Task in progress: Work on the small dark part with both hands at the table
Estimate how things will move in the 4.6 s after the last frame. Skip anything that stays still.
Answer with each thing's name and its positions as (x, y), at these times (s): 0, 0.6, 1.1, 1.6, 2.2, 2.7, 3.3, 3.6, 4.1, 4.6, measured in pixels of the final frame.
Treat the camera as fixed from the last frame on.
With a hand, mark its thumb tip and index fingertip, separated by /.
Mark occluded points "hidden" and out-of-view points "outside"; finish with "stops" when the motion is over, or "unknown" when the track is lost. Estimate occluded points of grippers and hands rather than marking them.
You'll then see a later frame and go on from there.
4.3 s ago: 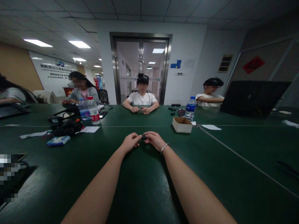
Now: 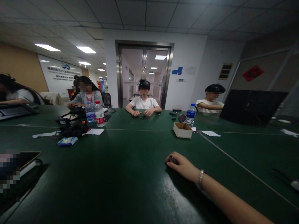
small dark part with metal end: (171, 159) (158, 151) (152, 143) (152, 144) (148, 141) stops
right hand: (168, 163)/(166, 163) (154, 155)/(154, 149) (148, 147)/(150, 144) (149, 146)/(149, 143) (147, 143)/(146, 140) (148, 142)/(148, 138) (148, 144)/(148, 138) (148, 142)/(148, 139) stops

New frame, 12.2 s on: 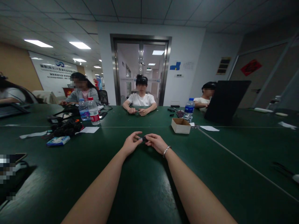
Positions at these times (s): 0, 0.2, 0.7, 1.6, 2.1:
left hand: (143, 139)/(142, 133) (140, 135)/(142, 135) (141, 135)/(141, 136) (140, 135)/(141, 141) (139, 135)/(140, 144)

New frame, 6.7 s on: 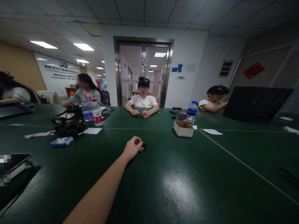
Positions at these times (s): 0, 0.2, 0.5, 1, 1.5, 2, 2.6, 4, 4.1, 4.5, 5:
small dark part with metal end: (143, 145) (144, 145) (142, 141) stops

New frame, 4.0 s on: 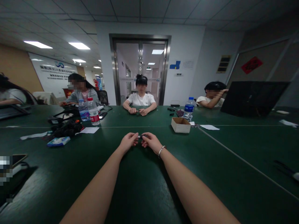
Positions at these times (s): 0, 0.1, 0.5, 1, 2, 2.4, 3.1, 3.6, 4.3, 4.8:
right hand: (142, 137)/(142, 135) (142, 137)/(142, 135) (141, 137)/(141, 135) (142, 137)/(141, 136) (141, 137)/(141, 136) (141, 138)/(141, 136) (139, 140)/(140, 138) (140, 140)/(140, 137) (139, 144)/(141, 142) (138, 143)/(140, 139)

